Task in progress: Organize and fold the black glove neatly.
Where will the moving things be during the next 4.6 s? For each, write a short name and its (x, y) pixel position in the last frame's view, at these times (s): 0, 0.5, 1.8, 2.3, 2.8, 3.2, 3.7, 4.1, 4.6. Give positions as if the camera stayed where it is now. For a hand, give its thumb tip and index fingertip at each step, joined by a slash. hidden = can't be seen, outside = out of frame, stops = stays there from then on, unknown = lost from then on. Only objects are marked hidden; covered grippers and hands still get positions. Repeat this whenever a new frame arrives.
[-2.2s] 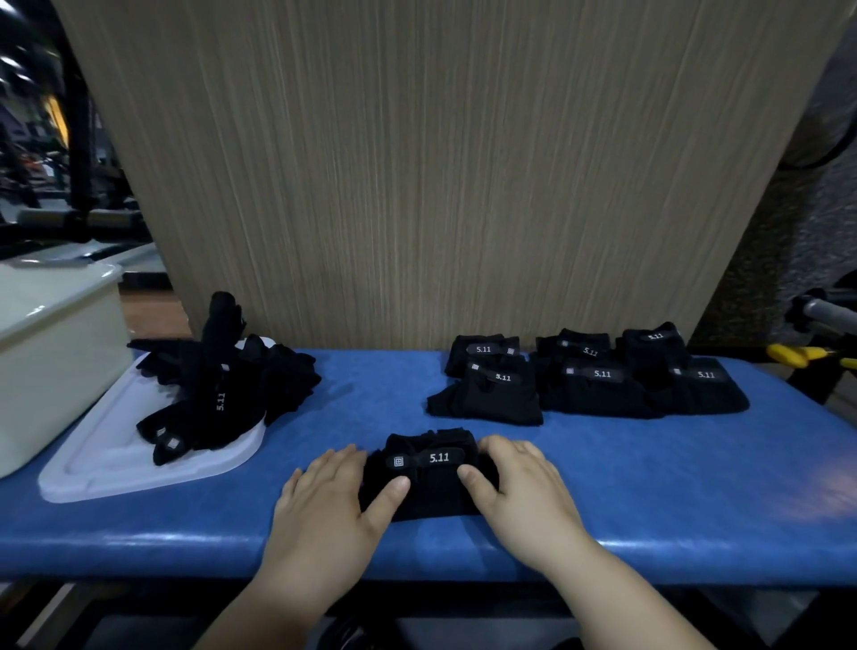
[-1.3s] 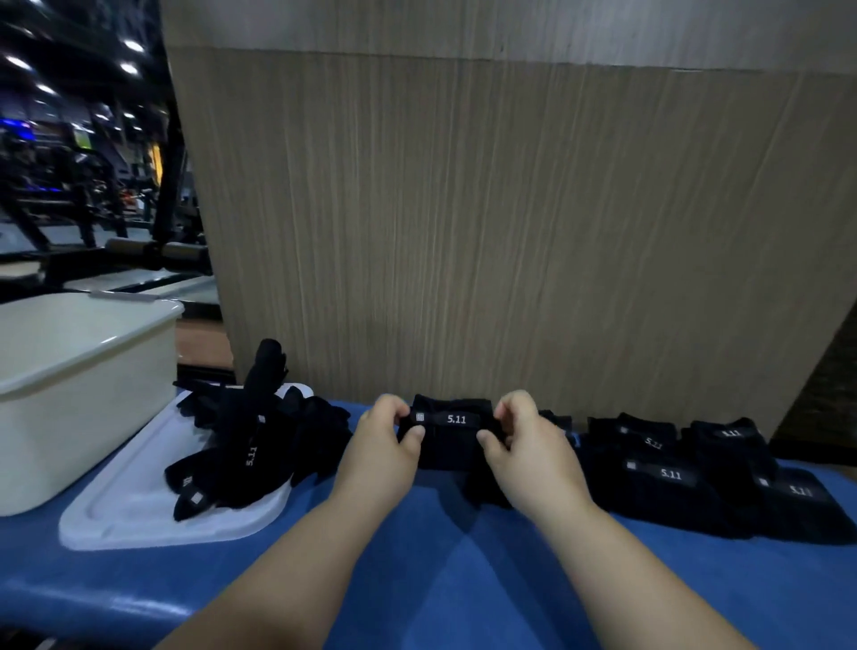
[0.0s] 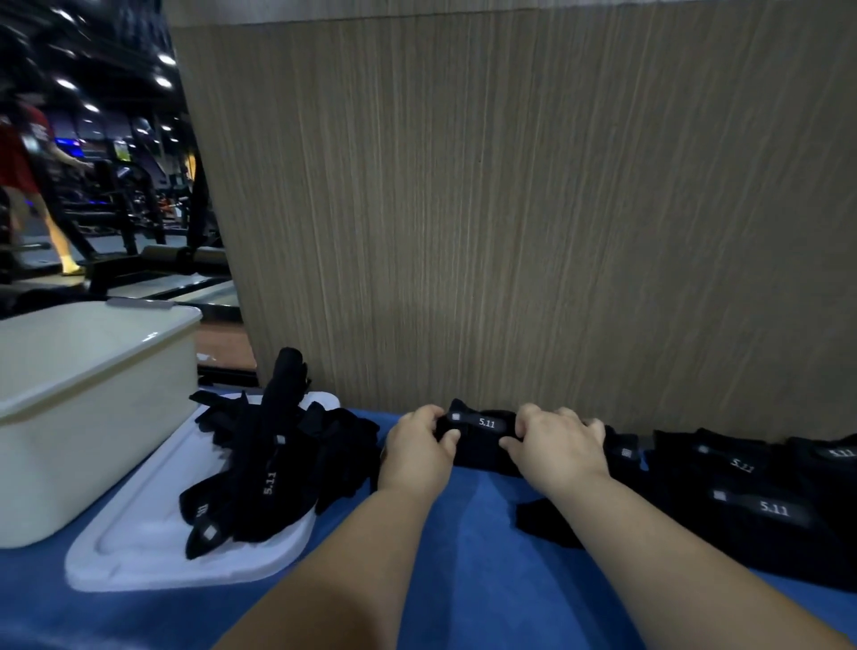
black fingerless glove: (261, 476) (261, 476) (382, 561) (430, 599) (417, 580) (449, 608) (458, 634) (448, 629) (435, 638)
left hand: (452, 425)/(441, 405) (341, 492)/(338, 456) (367, 546)/(341, 566) (399, 582)/(405, 524) (364, 537)/(353, 538) outside/(478, 641) (460, 609)/(461, 620) (442, 601)/(438, 543) outside/(437, 541)
right hand: (501, 427)/(518, 427) (416, 463)/(415, 450) (416, 535)/(421, 505) (484, 569)/(490, 487) (512, 547)/(515, 518) (499, 522)/(488, 513) (503, 569)/(490, 531) (507, 559)/(500, 535) (461, 602)/(460, 553)

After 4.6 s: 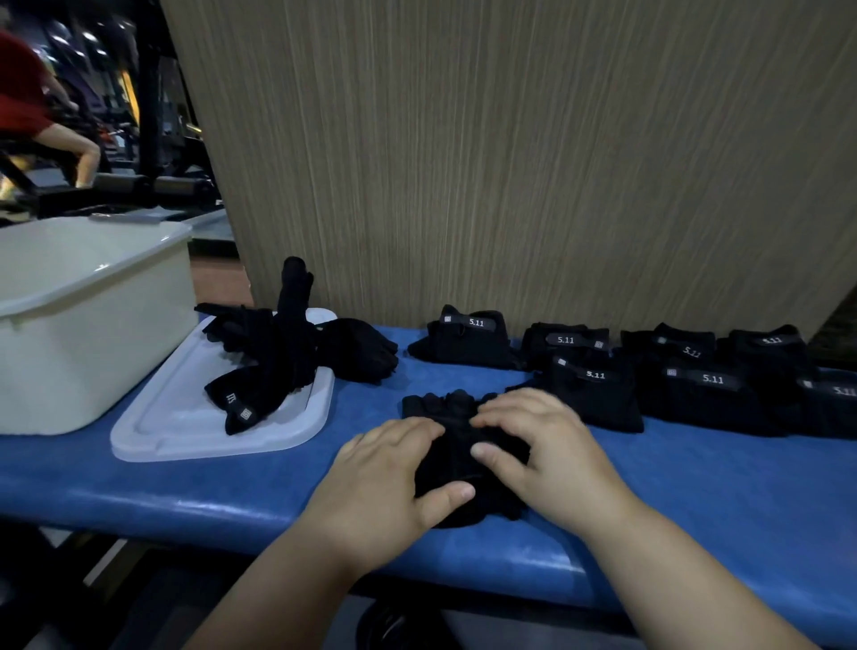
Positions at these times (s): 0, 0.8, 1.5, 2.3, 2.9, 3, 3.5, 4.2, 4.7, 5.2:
black fingerless glove: (455, 458) (445, 461) (452, 459) (444, 451) (453, 451) (452, 449) (431, 448) (425, 442) (416, 441) (418, 433)
left hand: (473, 480)/(447, 409) (450, 480)/(419, 406) (450, 463)/(451, 407) (448, 501)/(445, 480) (428, 495)/(449, 471) (430, 491)/(452, 473) (423, 482)/(425, 492) (414, 461)/(410, 405) (410, 435)/(413, 387) (398, 427)/(394, 383)
right hand: (470, 445)/(466, 418) (454, 432)/(427, 402) (457, 425)/(446, 388) (490, 491)/(492, 487) (485, 470)/(496, 479) (476, 423)/(465, 432) (434, 449)/(423, 403) (428, 448)/(426, 395) (421, 448)/(423, 394) (417, 373)/(407, 355)

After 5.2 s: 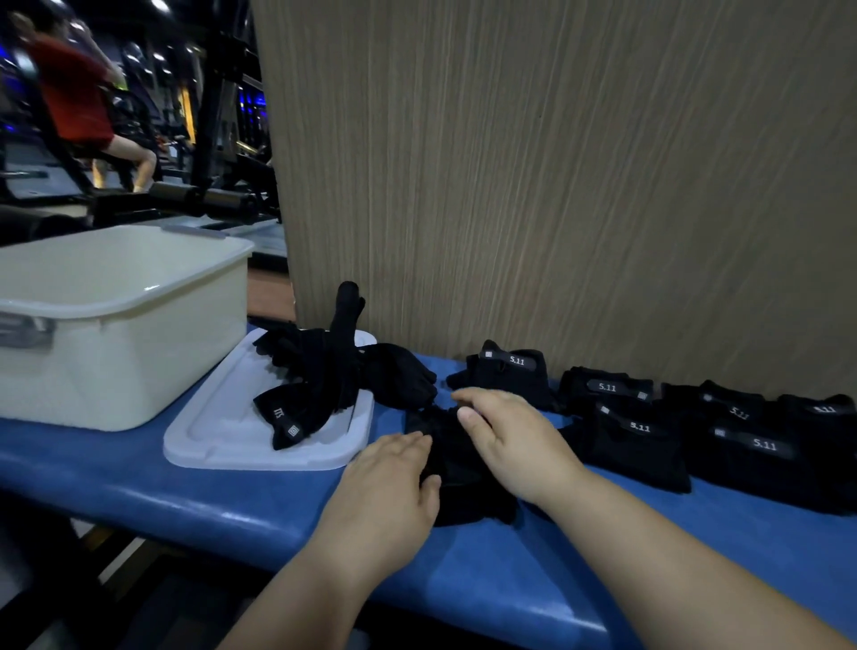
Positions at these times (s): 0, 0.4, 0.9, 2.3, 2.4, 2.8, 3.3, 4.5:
black fingerless glove: (398, 375) (395, 374) (483, 357) (571, 488) (572, 496) (622, 503) (614, 502) (613, 539)
left hand: (438, 460)/(434, 413) (431, 457)/(438, 419) (420, 454)/(435, 420) (552, 504)/(557, 454) (559, 510)/(562, 452) (606, 505)/(614, 462) (581, 498)/(585, 461) (580, 542)/(588, 523)
right hand: (460, 407)/(448, 387) (407, 392)/(421, 365) (506, 321)/(499, 315) (604, 480)/(584, 430) (591, 470)/(593, 420) (673, 462)/(603, 460) (641, 503)/(627, 452) (630, 505)/(628, 466)

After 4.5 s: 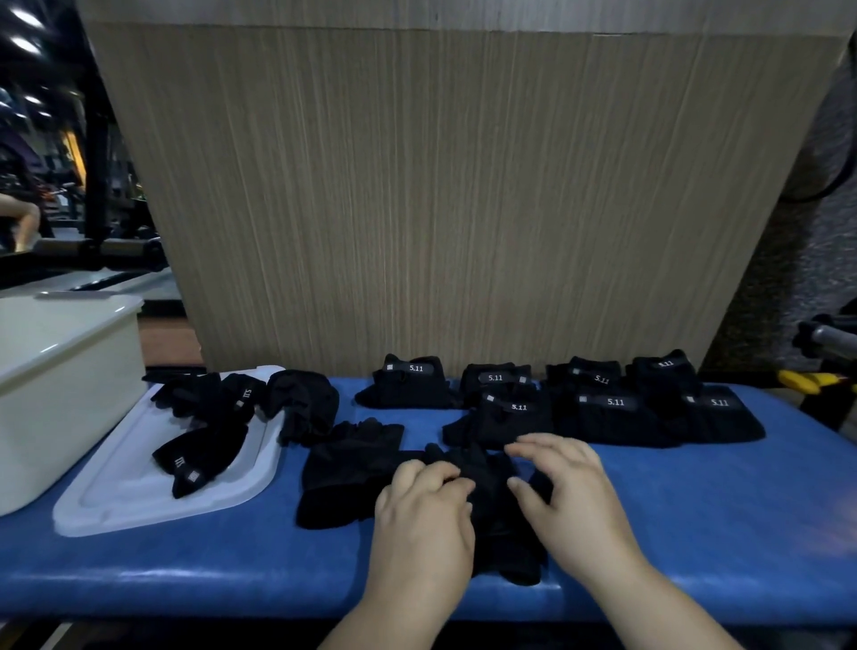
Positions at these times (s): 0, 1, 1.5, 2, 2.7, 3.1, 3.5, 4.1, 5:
black fingerless glove: (348, 472) (348, 472) (353, 484) (393, 528) (396, 523) (399, 517) (404, 517) (411, 517) (415, 522)
black fingerless glove: (493, 509) (481, 511) (481, 512) (444, 501) (411, 497) (413, 495) (420, 496) (423, 497) (422, 509)
left hand: (471, 518)/(476, 500) (445, 536)/(443, 508) (407, 549)/(399, 514) (392, 515)/(401, 497) (382, 505)/(372, 467) (388, 509)/(386, 473) (404, 514)/(396, 478) (383, 564)/(409, 511) (389, 503)/(385, 523)
right hand: (506, 477)/(502, 445) (504, 510)/(525, 451) (502, 515)/(535, 525) (430, 444)/(450, 444) (432, 541)/(439, 502) (436, 529)/(438, 500) (448, 540)/(444, 504) (482, 542)/(444, 504) (463, 501)/(468, 517)

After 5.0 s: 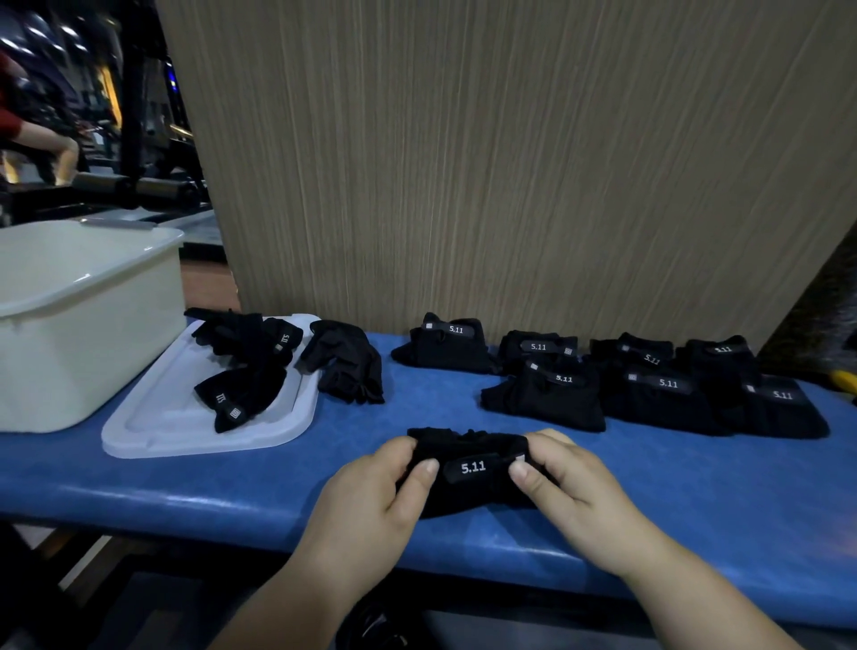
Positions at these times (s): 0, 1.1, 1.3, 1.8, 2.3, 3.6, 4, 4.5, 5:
black fingerless glove: (466, 480) (454, 474) (462, 477) (462, 480) (457, 487) (440, 359) (440, 375) (444, 381) (448, 381)
black fingerless glove: (467, 468) (455, 460) (462, 462) (461, 464) (457, 473) (440, 349) (440, 365) (444, 372) (448, 374)
left hand: (435, 458)/(427, 477) (428, 437)/(413, 399) (441, 465)/(444, 431) (448, 478)/(449, 451) (423, 485)/(422, 413) (407, 345)/(407, 349) (406, 356)/(400, 348) (411, 379)/(419, 344) (426, 378)/(417, 347)
right hand: (512, 465)/(512, 481) (484, 434)/(498, 446) (484, 441)/(493, 405) (467, 455)/(464, 426) (478, 473)/(481, 411) (469, 351)/(481, 352) (458, 371)/(470, 368) (459, 385)/(457, 345) (462, 386)/(458, 350)

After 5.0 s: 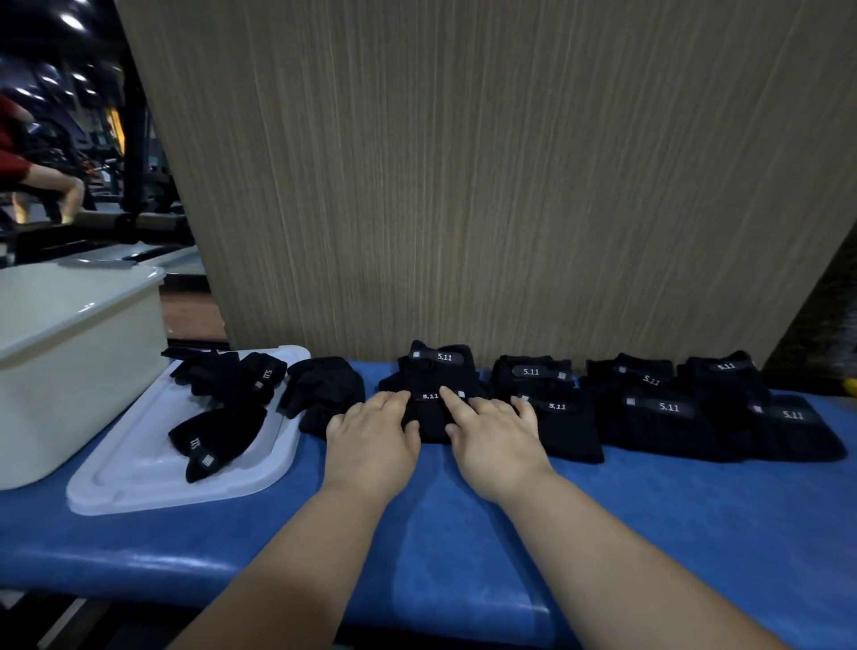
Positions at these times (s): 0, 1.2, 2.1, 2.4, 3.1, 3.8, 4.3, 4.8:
black fingerless glove: (321, 391) (329, 399) (359, 442) (428, 489) (442, 483) (467, 502) (481, 519) (475, 525)
left hand: (412, 411)/(404, 378) (318, 420)/(335, 399) (368, 441)/(359, 428) (412, 459)/(413, 438) (430, 467)/(404, 477) (457, 522)/(457, 467) (470, 505)/(476, 470) (470, 521)/(445, 453)
right hand: (450, 418)/(446, 380) (441, 439)/(438, 443) (410, 434)/(404, 410) (426, 462)/(420, 455) (452, 505)/(462, 409) (500, 486)/(493, 425) (501, 491)/(500, 465) (511, 560)/(490, 466)

